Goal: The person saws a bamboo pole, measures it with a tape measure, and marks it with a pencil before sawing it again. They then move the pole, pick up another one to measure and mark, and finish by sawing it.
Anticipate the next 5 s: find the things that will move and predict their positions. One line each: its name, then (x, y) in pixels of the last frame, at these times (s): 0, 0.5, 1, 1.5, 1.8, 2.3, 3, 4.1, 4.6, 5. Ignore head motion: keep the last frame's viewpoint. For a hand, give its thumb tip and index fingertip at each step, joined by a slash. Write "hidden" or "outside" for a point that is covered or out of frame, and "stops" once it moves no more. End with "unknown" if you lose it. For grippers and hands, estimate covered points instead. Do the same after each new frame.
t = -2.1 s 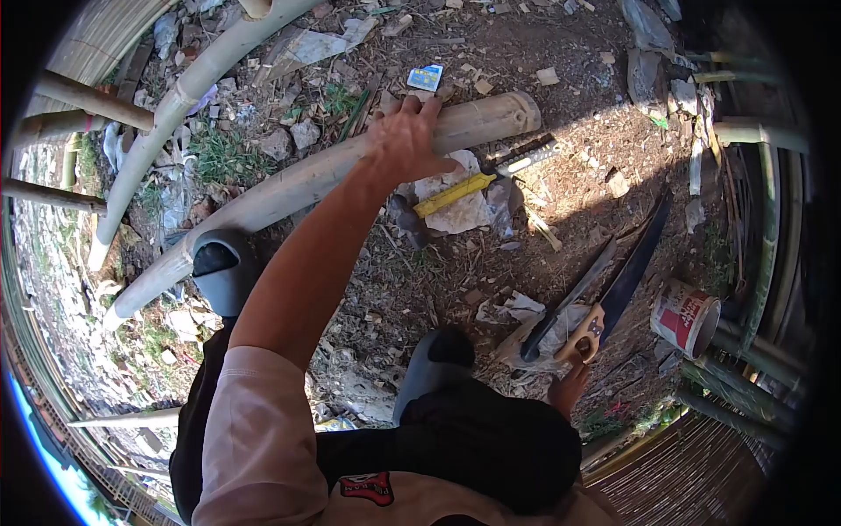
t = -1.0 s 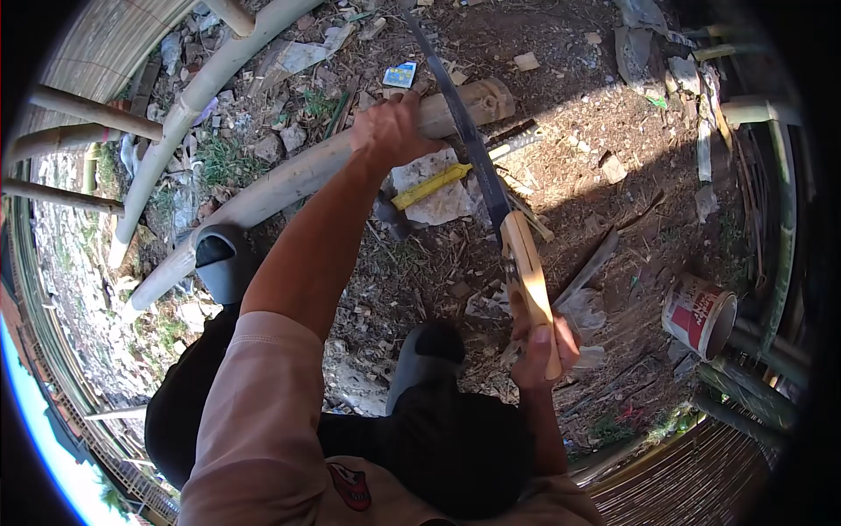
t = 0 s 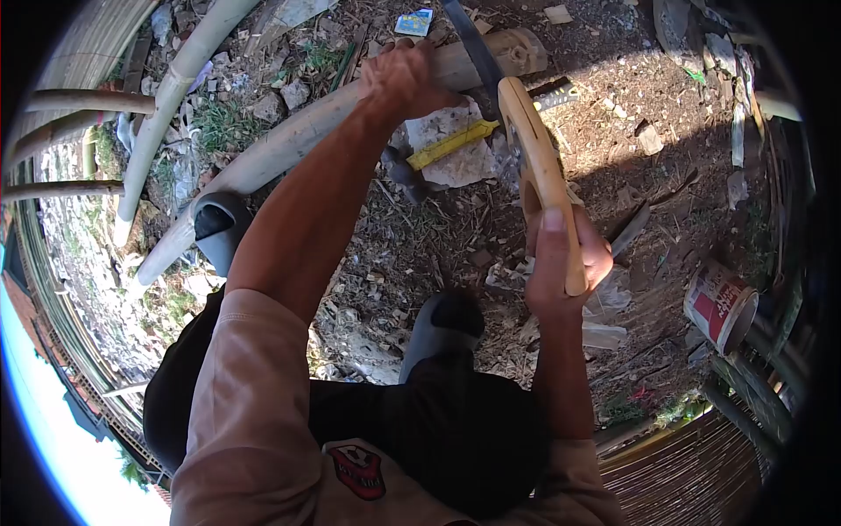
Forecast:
hand saw with wooden handle: (510, 99) (544, 227) (505, 90) (670, 165) (658, 165) (632, 150) stops
thick dry bamboo pole: (309, 128) (308, 128) (303, 128) (306, 123) (310, 119) (315, 133) (330, 129) stops
left hand: (464, 103)/(419, 52) (460, 104)/(418, 55) (462, 102)/(420, 54) (462, 102)/(419, 46) (464, 106)/(424, 46) (458, 101)/(425, 50) (456, 95)/(428, 47) (554, 243)/(538, 168) (522, 266)/(520, 206) (516, 238)/(515, 182)
right hand: (552, 244)/(546, 254) (575, 338)/(558, 330) (532, 185)/(528, 192) (657, 298)/(645, 279) (635, 250)/(647, 252) (575, 262)/(592, 230) (472, 457)/(481, 452) (425, 446)/(436, 435) (428, 434)/(434, 432) (520, 490)/(525, 479)

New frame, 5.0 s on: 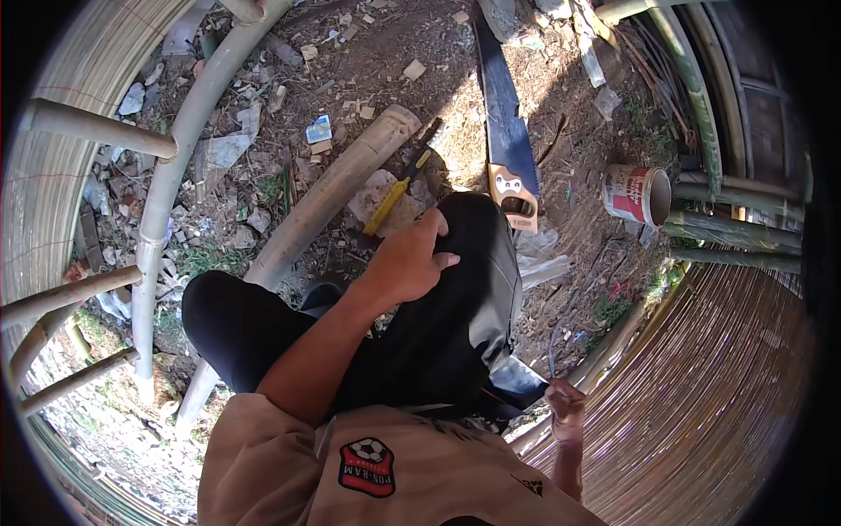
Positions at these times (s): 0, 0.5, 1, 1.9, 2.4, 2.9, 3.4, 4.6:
black smartphone: (518, 381) (552, 281) (531, 276) stops
left hand: (453, 258)/(439, 231) (435, 236)/(418, 216) (443, 243)/(424, 225) (439, 250)/(424, 233) (293, 216)/(277, 190) (353, 211)/(323, 169) (288, 293)/(251, 249) (288, 286)/(260, 260)
right hand: (546, 388)/(547, 381) (565, 312)/(563, 307) (537, 305)/(531, 304) (546, 271)/(540, 283) (538, 232)/(552, 224) (388, 206)/(389, 181) (395, 207)/(396, 179) (393, 154)/(391, 114)

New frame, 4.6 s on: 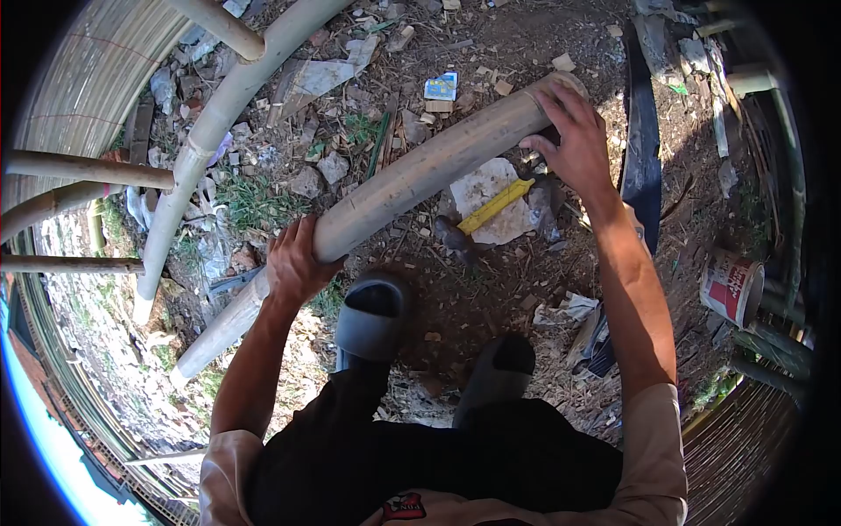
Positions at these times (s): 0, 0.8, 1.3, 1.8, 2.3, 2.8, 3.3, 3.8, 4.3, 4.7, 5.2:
thick dry bamboo pole: (368, 205) (398, 158) (377, 176) (371, 196) (384, 192) (382, 201) (382, 204) (378, 200) (378, 199) (379, 199) (373, 205)
black smartphone: (605, 356) (605, 356) (605, 356) (605, 356) (605, 356) (605, 356) (605, 356) (605, 356) (615, 342) (626, 335) (618, 341)
right hand: (526, 142)/(539, 91) (506, 351)/(526, 314) (544, 380)/(561, 368) (556, 372)/(575, 359) (554, 359)/(569, 350) (537, 202)/(559, 171) (505, 139)/(523, 107) (637, 237)/(650, 223) (604, 344)/(642, 343) (609, 342)/(651, 341) (610, 359)/(630, 344)

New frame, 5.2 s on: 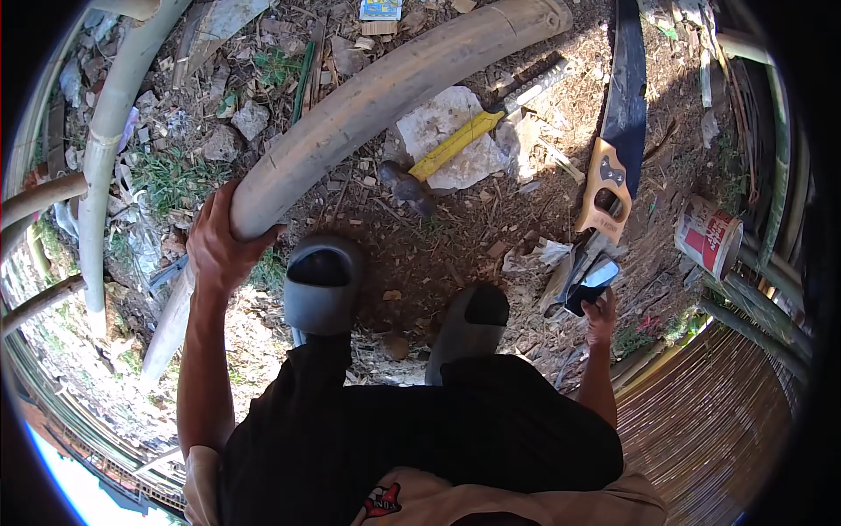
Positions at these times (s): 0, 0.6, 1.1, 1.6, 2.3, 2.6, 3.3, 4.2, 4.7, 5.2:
hand saw with wooden handle: (623, 125) (623, 125) (623, 125) (623, 125) (623, 125) (623, 125) (623, 125) (621, 119) (650, 130) (556, 114)
thick dry bamboo pole: (305, 155) (305, 155) (303, 157) (298, 157) (275, 179) (257, 201) (292, 173) (324, 151) (349, 134) (357, 125)
left hand: (277, 229)/(239, 179) (277, 229)/(240, 179) (277, 229)/(239, 179) (276, 230)/(237, 178) (258, 254)/(212, 209) (259, 248)/(218, 204) (315, 201)/(277, 147) (346, 177)/(296, 125) (379, 161)/(335, 102) (399, 134)/(346, 73)
right hand: (585, 302)/(604, 286) (582, 298)/(607, 285) (597, 294)/(608, 286) (604, 284)/(609, 283) (377, 167)/(367, 97) (378, 119)/(385, 55) (480, 54)/(493, 7) (599, 217)/(604, 196) (631, 216)/(645, 212) (636, 318)/(606, 293)

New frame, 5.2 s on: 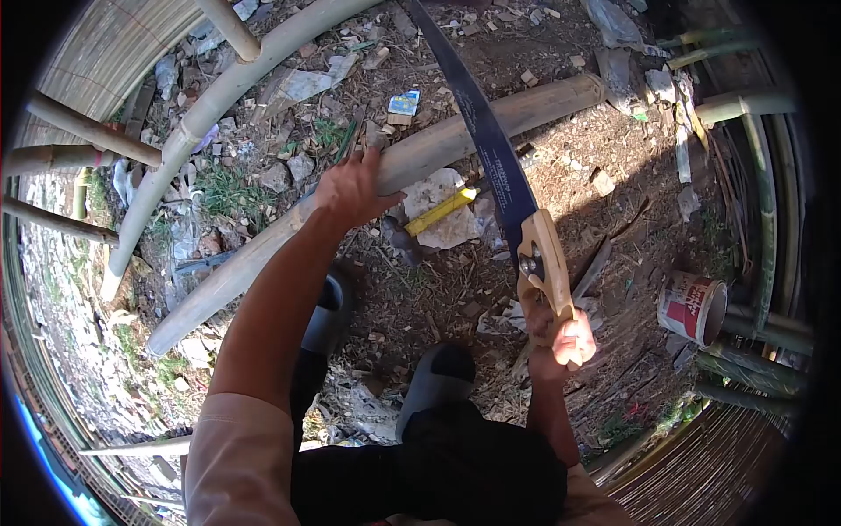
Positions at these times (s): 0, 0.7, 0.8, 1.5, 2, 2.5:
hand saw with wooden handle: (507, 181) (495, 212) (498, 214) (480, 223) (464, 208) (487, 198)
thick dry bamboo pole: (371, 178) (384, 179) (386, 177) (419, 166) stops
left hand: (400, 196)/(372, 147) (402, 197)/(376, 150) (401, 197)/(377, 152) (433, 160)/(465, 170) (421, 166)/(441, 170) (409, 175)/(406, 172)
right hand: (572, 330)/(550, 320) (532, 307)/(534, 305) (534, 310)/(538, 303) (557, 361)/(557, 334) (572, 350)/(552, 333) (591, 351)/(558, 335)

